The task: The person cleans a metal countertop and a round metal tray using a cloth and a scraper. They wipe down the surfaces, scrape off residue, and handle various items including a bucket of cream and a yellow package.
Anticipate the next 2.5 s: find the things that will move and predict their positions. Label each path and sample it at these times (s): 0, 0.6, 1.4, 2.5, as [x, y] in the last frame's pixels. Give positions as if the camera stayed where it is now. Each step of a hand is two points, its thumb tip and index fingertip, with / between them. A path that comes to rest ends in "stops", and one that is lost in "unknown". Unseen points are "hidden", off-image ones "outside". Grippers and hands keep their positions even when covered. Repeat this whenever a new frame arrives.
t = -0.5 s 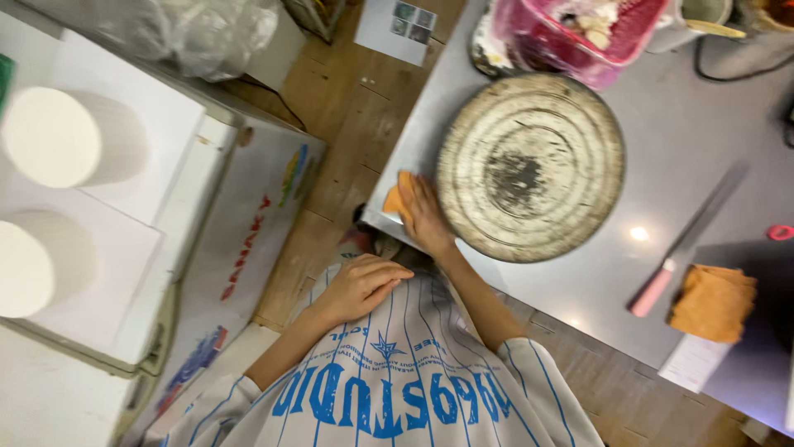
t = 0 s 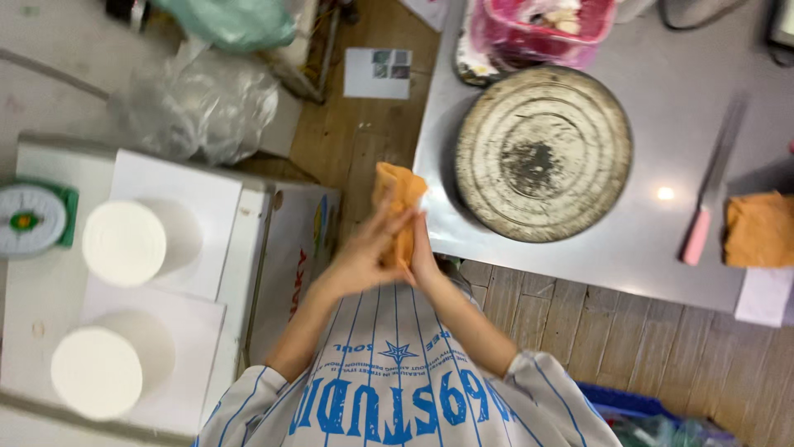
orange cleaning cloth: [398, 209] [535, 218] [678, 74] hidden
left hand: [402, 259]/[401, 209] [527, 203]/[531, 198] [558, 216]/[557, 190] outside
right hand: [432, 207]/[402, 192] [530, 267]/[523, 248] [645, 115]/[672, 84] [350, 335]/[333, 334]

